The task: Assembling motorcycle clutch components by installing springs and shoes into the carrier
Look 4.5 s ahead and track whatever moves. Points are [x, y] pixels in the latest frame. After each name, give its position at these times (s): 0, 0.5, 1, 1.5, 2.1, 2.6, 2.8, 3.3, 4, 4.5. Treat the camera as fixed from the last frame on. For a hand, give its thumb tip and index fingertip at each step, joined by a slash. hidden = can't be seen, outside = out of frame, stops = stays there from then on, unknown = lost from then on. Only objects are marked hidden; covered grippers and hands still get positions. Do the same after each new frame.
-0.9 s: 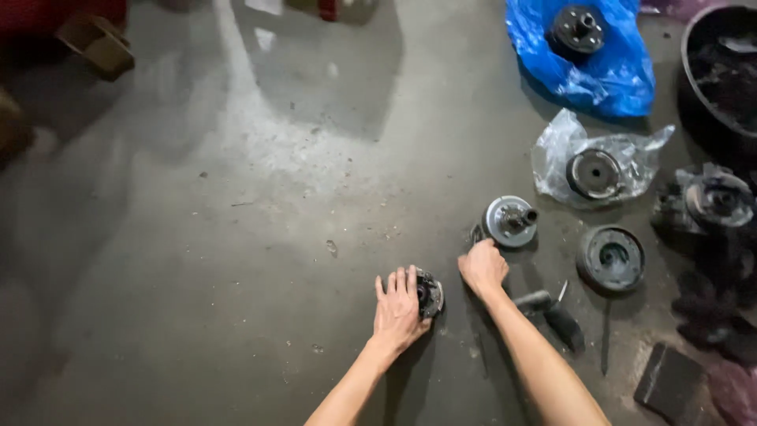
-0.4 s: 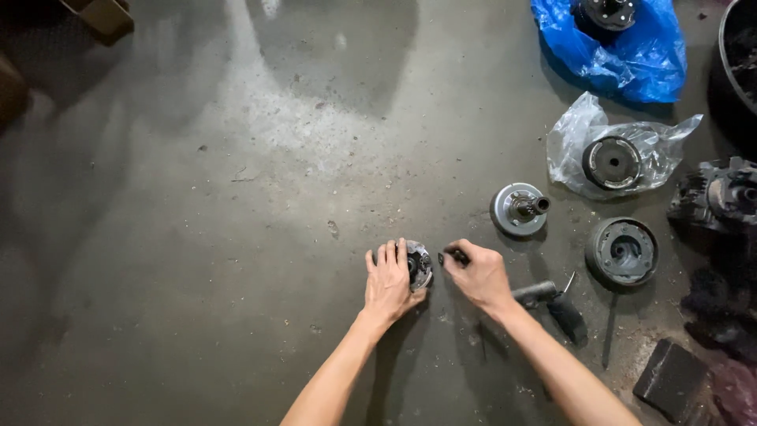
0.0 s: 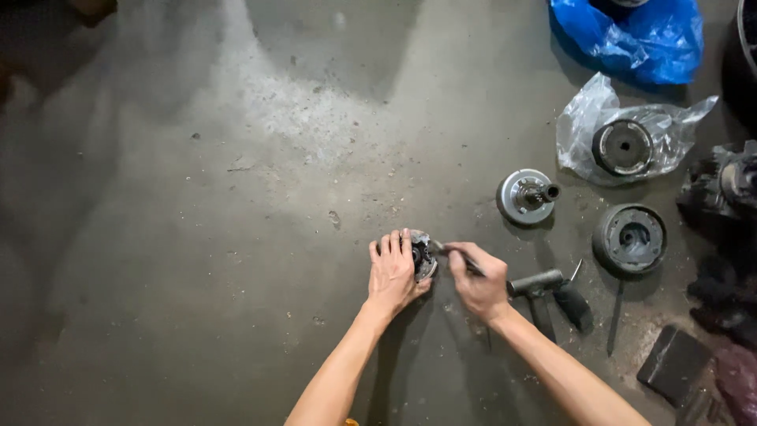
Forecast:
round metal clutch carrier with shoes: [418, 256] [416, 254] [416, 248] [416, 247] [408, 258] [414, 253] [412, 251] [372, 252] [384, 271] [388, 247]
metal pliers with curved handles: [458, 254] [457, 242] [449, 244] [458, 235] [468, 251] stops
black-handled screwdriver: [572, 302] [572, 302] [572, 302] [572, 302] [572, 302] [584, 295] [551, 251] [437, 267] [446, 284] [483, 247]
left hand: [424, 283]/[405, 231] [398, 285]/[416, 232] [430, 274]/[397, 227] [430, 275]/[401, 222] [410, 296]/[408, 236] [419, 278]/[403, 229] [418, 270]/[398, 220] [399, 274]/[359, 213] [383, 299]/[386, 232] [387, 276]/[390, 221]
right hand: [455, 249]/[446, 249] [446, 234]/[437, 235] [440, 238]/[428, 235] [448, 226]/[437, 224] [596, 276]/[603, 268] [567, 310]/[579, 290] [548, 260]/[540, 230] [425, 270]/[410, 252] [418, 263]/[418, 275] [451, 270]/[480, 250]

